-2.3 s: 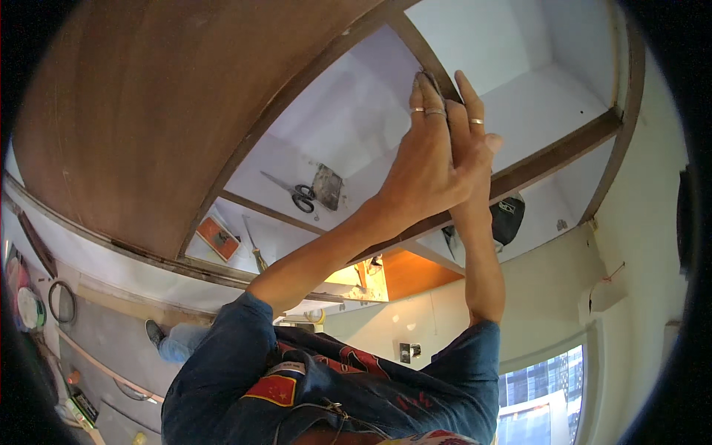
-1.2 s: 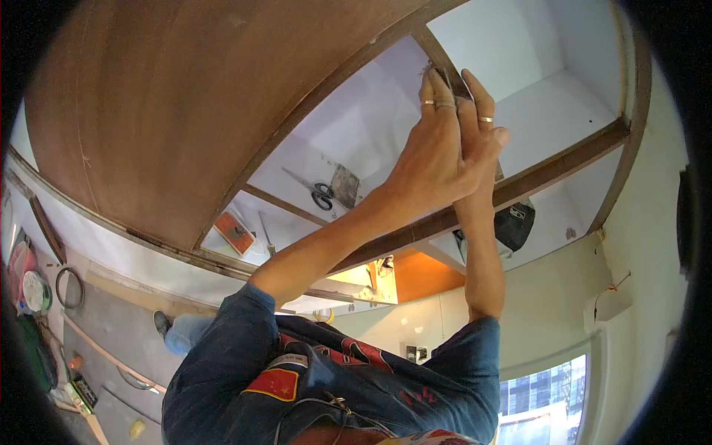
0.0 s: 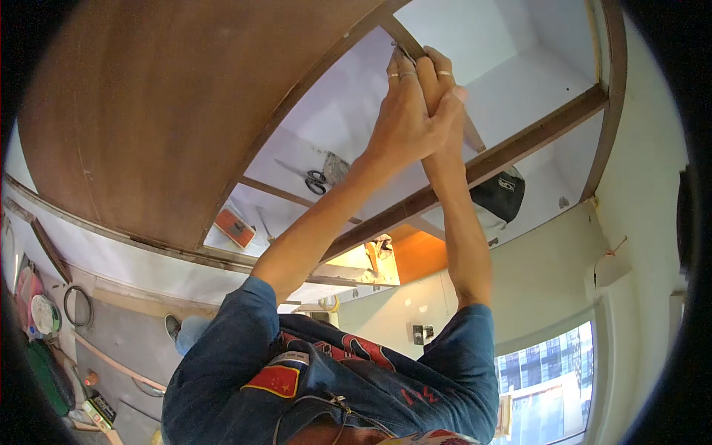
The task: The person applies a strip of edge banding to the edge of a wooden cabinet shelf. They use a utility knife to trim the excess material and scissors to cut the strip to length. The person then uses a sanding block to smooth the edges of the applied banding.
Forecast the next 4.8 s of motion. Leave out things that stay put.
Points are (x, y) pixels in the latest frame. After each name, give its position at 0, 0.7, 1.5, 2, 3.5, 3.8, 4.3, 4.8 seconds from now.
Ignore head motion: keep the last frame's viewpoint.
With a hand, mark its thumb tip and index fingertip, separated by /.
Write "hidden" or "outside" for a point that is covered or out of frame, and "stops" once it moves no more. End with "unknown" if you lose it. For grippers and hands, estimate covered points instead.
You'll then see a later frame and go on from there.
flat metal blade with taped grip: (411, 61) (402, 55) (405, 56) (399, 49) (394, 49) (391, 49) (408, 84) (422, 117)
left hand: (460, 99)/(406, 56) (453, 95)/(411, 55) (457, 114)/(394, 49) (444, 97)/(401, 47) (437, 92)/(392, 39) (388, 78)/(392, 50) (359, 41)/(359, 28) (346, 76)/(338, 73)
right hand: (402, 83)/(406, 65) (399, 80)/(411, 68) (397, 78)/(410, 66) (400, 72)/(405, 52) (390, 61)/(400, 55) (389, 58)/(397, 52) (408, 70)/(419, 70) (421, 116)/(419, 125)

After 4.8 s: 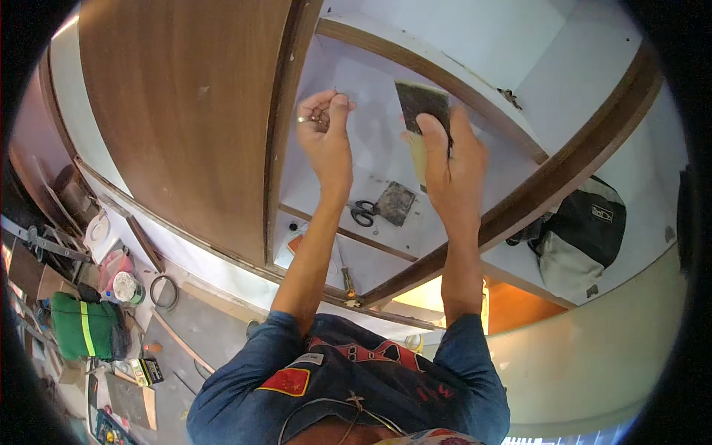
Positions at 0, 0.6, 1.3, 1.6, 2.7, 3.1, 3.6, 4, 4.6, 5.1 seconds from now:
flat metal blade with taped grip: (426, 120) (378, 82) (361, 50) (364, 75) (370, 260) (357, 273) (339, 273) (345, 315) (464, 265) (515, 163)
left hand: (339, 94)/(335, 93) (325, 115)/(322, 111) (275, 120)/(272, 118) (299, 129)/(286, 131) (341, 71)/(355, 52) (383, 76)/(394, 53) (402, 109)/(434, 89) (403, 140)/(441, 116) (449, 255)/(464, 220) (520, 212)/(508, 161)
right hand: (418, 119)/(430, 132) (374, 98)/(397, 96) (368, 61)/(378, 55) (379, 85)/(390, 72) (370, 247)/(364, 242) (357, 262)/(354, 260) (335, 268)/(337, 271) (354, 302)/(350, 306) (455, 271)/(468, 274) (512, 184)/(523, 174)

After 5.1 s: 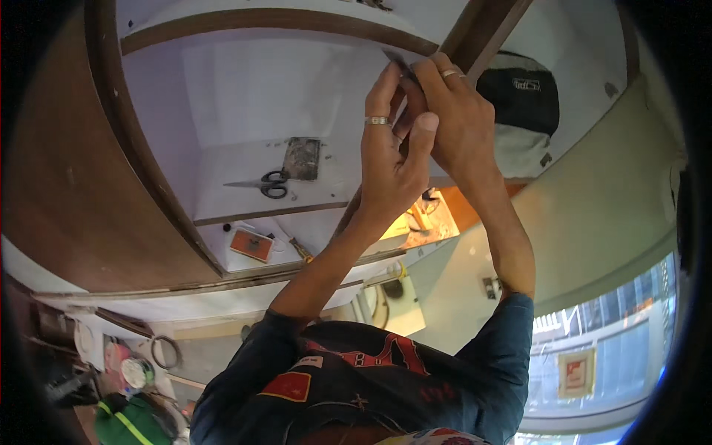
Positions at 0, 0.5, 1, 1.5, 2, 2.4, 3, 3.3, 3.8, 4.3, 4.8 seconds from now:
flat metal blade with taped grip: (404, 69) (394, 51) (400, 54) (397, 48) (402, 53) (400, 50) (396, 46) (384, 42) (388, 44) (386, 46) (376, 41)
left hand: (429, 119)/(395, 70) (441, 113)/(391, 59) (441, 125)/(390, 59) (439, 117)/(390, 57) (440, 120)/(396, 57) (443, 120)/(387, 54) (446, 123)/(386, 51) (442, 114)/(377, 47) (446, 120)/(374, 47) (446, 126)/(372, 47) (426, 115)/(363, 46)
right hand: (410, 91)/(418, 77) (409, 80)/(410, 56) (411, 80)/(417, 63) (412, 72)/(415, 55) (415, 75)/(420, 60) (411, 71)/(417, 57) (406, 70)/(413, 58) (400, 68)/(406, 55) (400, 68)/(405, 56) (392, 70)/(401, 56) (389, 66)/(396, 51)

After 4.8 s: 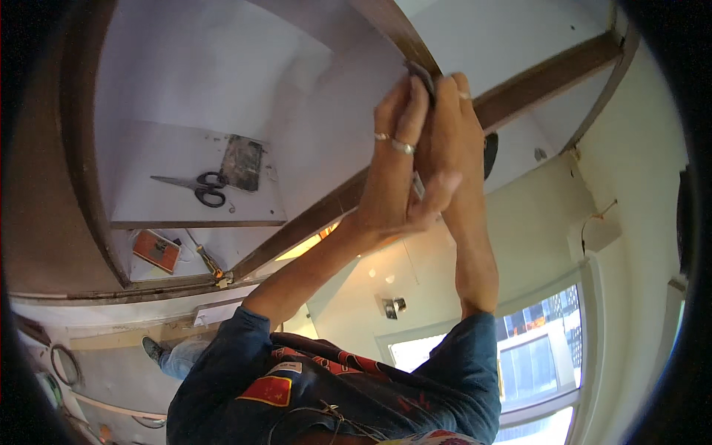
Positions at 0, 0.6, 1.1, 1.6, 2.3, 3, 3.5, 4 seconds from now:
flat metal blade with taped grip: (424, 80) (409, 69) (407, 66) (405, 62) (413, 67) (408, 62) (402, 51) (386, 46)
left hand: (456, 175)/(413, 79) (455, 158)/(405, 70) (449, 150)/(404, 66) (450, 152)/(401, 63) (455, 160)/(402, 60) (458, 165)/(404, 60) (450, 156)/(392, 51) (443, 146)/(379, 47)
right hand: (413, 105)/(428, 95) (404, 101)/(418, 86) (406, 95)/(418, 79) (403, 91)/(417, 76) (404, 90)/(416, 76) (399, 89)/(414, 77) (388, 78)/(408, 66) (381, 76)/(399, 58)

